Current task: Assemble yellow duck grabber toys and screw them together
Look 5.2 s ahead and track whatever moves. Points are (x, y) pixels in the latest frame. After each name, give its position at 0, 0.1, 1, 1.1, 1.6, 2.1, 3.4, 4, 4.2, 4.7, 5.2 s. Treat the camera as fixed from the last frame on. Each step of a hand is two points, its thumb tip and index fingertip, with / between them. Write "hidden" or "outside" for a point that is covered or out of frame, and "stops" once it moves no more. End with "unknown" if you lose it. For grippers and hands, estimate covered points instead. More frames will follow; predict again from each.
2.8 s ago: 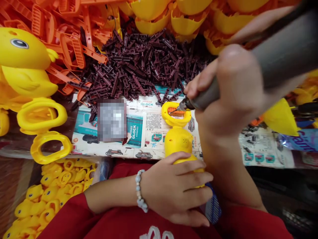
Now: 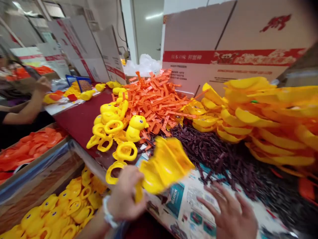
yellow duck shell half with inner ribs: (158, 171) (188, 201) (207, 232) (206, 230) (208, 233) (207, 235) (208, 230) (209, 228) (208, 229) stops
small maroon plastic link: hidden hidden (214, 180) (221, 199) (207, 194) (203, 194) (212, 198) (213, 200) (210, 198) (213, 199) (209, 197)
left hand: (141, 187)/(141, 178) (167, 219)/(166, 203) outside outside outside outside outside outside outside outside outside
right hand: (230, 213)/(238, 189) (229, 209)/(236, 189) (217, 184)/(221, 185) (222, 191)/(226, 190) (211, 189)/(212, 197) (202, 189)/(204, 196) (225, 205)/(222, 203) (217, 201)/(215, 195) (210, 194)/(210, 195) (222, 203)/(224, 206) (211, 192)/(209, 195)

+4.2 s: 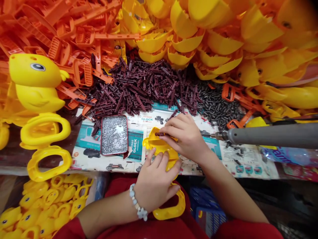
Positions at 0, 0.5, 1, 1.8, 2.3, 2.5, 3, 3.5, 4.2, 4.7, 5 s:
yellow duck shell half with inner ribs: (165, 154) (165, 153) (164, 154) (164, 164) (164, 164) (164, 164) (165, 164) (167, 167) (167, 171) (164, 176) (165, 172)
small maroon plastic link: (163, 134) (165, 134) (162, 134) (163, 134) (163, 134) (163, 134) (167, 133) (169, 131) (169, 136) (168, 145) (162, 139)
orange trigger lever: hidden hidden hidden hidden (180, 177) (189, 174) (179, 175) (183, 175) (174, 170) (171, 177) (171, 178)
left hand: (180, 185)/(180, 161) (179, 184)/(181, 160) (180, 184)/(180, 162) (70, 36)/(62, 41) (171, 218)/(173, 212) (173, 196)/(181, 199) (158, 141)/(167, 127) (156, 141)/(167, 127) (172, 142)/(165, 134) (173, 143)/(169, 140) (168, 139)/(163, 136)
right hand: (161, 132)/(162, 133) (172, 135)/(174, 135) (162, 131)/(161, 134) (191, 122)/(187, 122) (195, 175)/(193, 139) (186, 179)/(185, 153) (183, 179)/(175, 156) (184, 172)/(176, 152) (178, 178)/(177, 180) (188, 163)/(184, 165) (194, 114)/(194, 114)

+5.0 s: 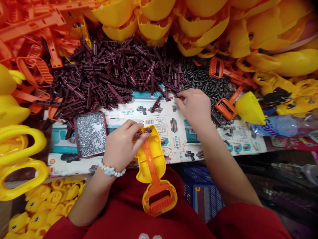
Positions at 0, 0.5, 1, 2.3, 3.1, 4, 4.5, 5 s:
yellow duck shell half with inner ribs: (151, 165) (151, 166) (156, 163) (160, 163) (155, 157) (153, 137) (155, 149) (138, 134)
small maroon plastic link: (144, 132) (140, 134) (146, 128) (147, 136) (147, 137) (187, 113) (182, 127) (168, 121)
orange trigger lever: (153, 173) (152, 177) (156, 170) (163, 180) hidden (151, 143) (146, 160) (125, 142)
small black spring: hidden hidden (150, 151) (145, 148) (140, 142) hidden hidden hidden
left hand: (147, 132)/(144, 129) (141, 135)/(139, 131) (144, 133)/(140, 130) (139, 147)/(140, 138) (141, 152)/(140, 142) (124, 157)/(128, 143) (127, 171)/(126, 156) (100, 149)/(103, 134)
right hand: (178, 100)/(178, 99) (190, 97)/(188, 95) (155, 151)/(154, 154) (149, 148)/(148, 150) (145, 144)/(143, 144) unknown

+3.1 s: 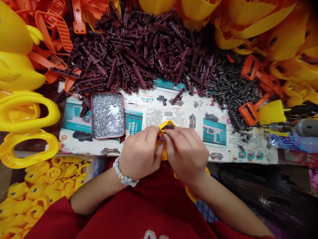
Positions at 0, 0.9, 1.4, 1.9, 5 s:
yellow duck shell half with inner ribs: (171, 149) (176, 130) (177, 145) (160, 122) (172, 150)
small maroon plastic link: (167, 128) (224, 108) (217, 123) (209, 111) hidden
orange trigger lever: hidden (175, 135) (169, 151) (153, 128) (208, 149)
left hand: (161, 142)/(161, 132) (148, 143)/(147, 131) (149, 159)/(146, 144) (127, 130)/(128, 115) (122, 144)/(127, 121)

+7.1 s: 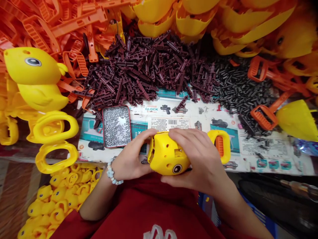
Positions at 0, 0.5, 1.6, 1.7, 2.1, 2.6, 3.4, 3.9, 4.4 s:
yellow duck shell half with inner ribs: hidden hidden hidden hidden hidden (178, 167) (183, 166) (181, 166) (195, 155)
yellow duck shell half with screw holes: (178, 151) (176, 151) (177, 152) (176, 151) (177, 152) (179, 147) (184, 145) (182, 146) (195, 141)
left hand: (160, 168)/(161, 134) (160, 167)/(161, 137) (162, 170)/(161, 138) (162, 170)/(157, 130) (154, 171)/(160, 132) (177, 190)/(161, 126) unknown
right hand: (159, 173)/(168, 136) (160, 173)/(166, 138) (160, 170)/(167, 138) (161, 170)/(167, 137) (161, 171)/(165, 138) (188, 147)/(183, 140) (192, 146)/(184, 135) (196, 144)/(187, 140) (267, 181)/(227, 161)

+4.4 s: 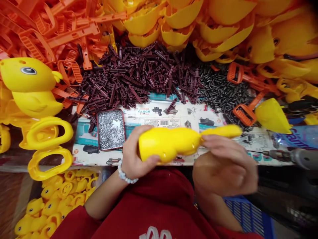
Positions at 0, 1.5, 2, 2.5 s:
yellow duck shell half with inner ribs: (181, 150) (115, 140) (127, 141) (157, 118)
orange trigger lever: hidden (25, 31) (100, 46) (136, 53)
yellow duck shell half with screw holes: (181, 137) (121, 115) (138, 122) (136, 113)
right hand: (235, 166)/(207, 154) (160, 163)/(159, 165) (164, 160)/(162, 157) (171, 160)/(166, 143)

